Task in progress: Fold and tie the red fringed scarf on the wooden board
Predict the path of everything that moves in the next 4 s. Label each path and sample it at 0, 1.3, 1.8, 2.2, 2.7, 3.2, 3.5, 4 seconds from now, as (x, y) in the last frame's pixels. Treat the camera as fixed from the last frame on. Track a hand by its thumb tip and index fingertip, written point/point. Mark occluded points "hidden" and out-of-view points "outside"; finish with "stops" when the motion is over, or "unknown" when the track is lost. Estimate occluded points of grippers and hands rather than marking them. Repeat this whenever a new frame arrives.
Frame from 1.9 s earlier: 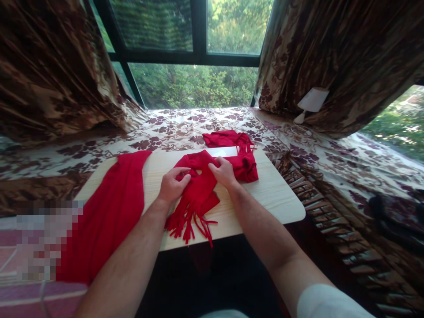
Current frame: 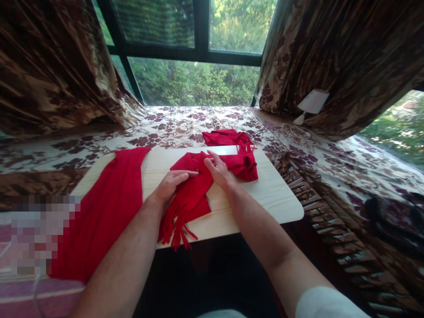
red fringed scarf: (199, 183) (194, 171) (204, 176) (195, 182) (190, 181) (184, 178) (190, 178) (192, 176)
right hand: (204, 161)/(206, 153) (220, 162)/(215, 152) (229, 154)/(223, 146) (198, 183)/(190, 169) (197, 172)/(195, 172) (193, 187)/(188, 166) (203, 176)/(197, 165) (211, 169)/(202, 155)

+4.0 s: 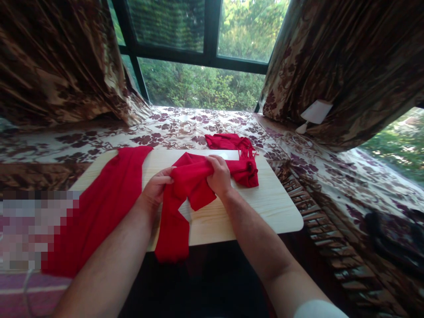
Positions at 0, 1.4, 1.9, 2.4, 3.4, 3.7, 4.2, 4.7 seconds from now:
red fringed scarf: (193, 178) (195, 168) (195, 167) (197, 168) (191, 174) (179, 173) (176, 173) (172, 171)
left hand: (174, 182)/(180, 171) (172, 187)/(185, 172) (172, 188)/(184, 174) (176, 190)/(187, 178) (177, 183)/(187, 173) (165, 175)/(175, 161) (167, 169)/(171, 160) (157, 165)/(164, 157)
right hand: (212, 172)/(204, 158) (235, 133)/(233, 130) (236, 126)/(235, 133) (232, 123)/(226, 131) (208, 149)/(209, 149) (210, 155)/(210, 153) (198, 173)/(201, 160) (218, 165)/(221, 156)

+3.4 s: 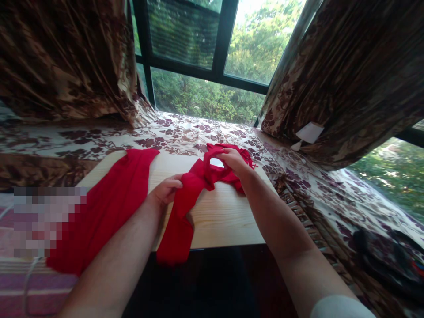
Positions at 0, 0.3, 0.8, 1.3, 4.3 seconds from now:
red fringed scarf: (197, 179) (185, 177) (181, 177) (177, 175) (183, 175)
left hand: (185, 187)/(194, 179) (173, 179)/(182, 166) (174, 173)/(177, 164) (165, 168)/(172, 161) (175, 170)/(177, 160)
right hand: (214, 157)/(215, 158) (215, 163)/(215, 162) (202, 179)/(205, 167) (220, 173)/(223, 165) (177, 195)/(175, 191)

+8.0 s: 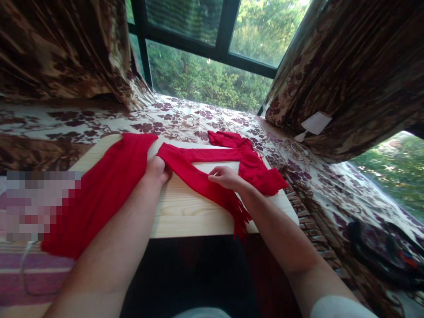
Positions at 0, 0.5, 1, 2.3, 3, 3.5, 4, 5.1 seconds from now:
red fringed scarf: (197, 179) (199, 180) (202, 179) (207, 178) (202, 196) (202, 183) (209, 182) (207, 184)
right hand: (209, 178)/(210, 178) (214, 166)/(217, 155) (224, 164)/(227, 157) (216, 179)/(215, 178) (195, 182)/(198, 185) (217, 156)/(218, 157) (227, 159)/(227, 160) (216, 161)/(220, 154)

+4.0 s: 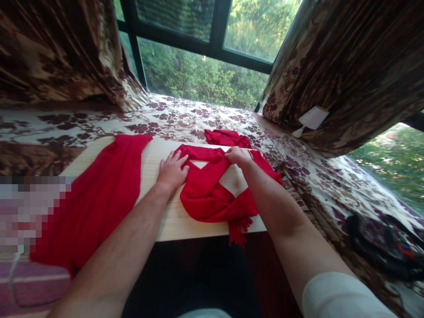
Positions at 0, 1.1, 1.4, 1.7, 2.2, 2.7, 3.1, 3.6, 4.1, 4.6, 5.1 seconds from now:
red fringed scarf: (206, 181) (204, 183) (204, 182) (205, 182) (205, 181) (205, 181) (204, 181) (203, 180) (203, 180) (209, 184) (215, 183)
left hand: (188, 165)/(188, 155) (169, 163)/(164, 155) (177, 163)/(173, 153) (175, 160)/(167, 154) (182, 156)/(182, 151) (179, 147)/(180, 144) (177, 149)/(176, 146) (180, 152)/(177, 143) (175, 152)/(166, 144) (207, 177)/(211, 171) (211, 187)/(214, 170)
right hand: (224, 157)/(224, 159) (213, 160)/(217, 152) stops

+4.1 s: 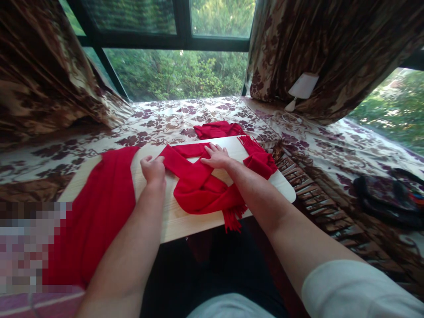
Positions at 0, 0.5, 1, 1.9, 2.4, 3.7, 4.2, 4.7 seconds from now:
red fringed scarf: (198, 177) (205, 179) (209, 177) (207, 180) (207, 181) (188, 178) (188, 176) (192, 170)
left hand: (163, 156)/(152, 151) (199, 174)/(203, 166) (205, 182)/(206, 165) (202, 179)/(206, 166) (200, 179)/(207, 166) (192, 172)/(195, 173) (185, 165)/(189, 167) (181, 167)/(186, 158)

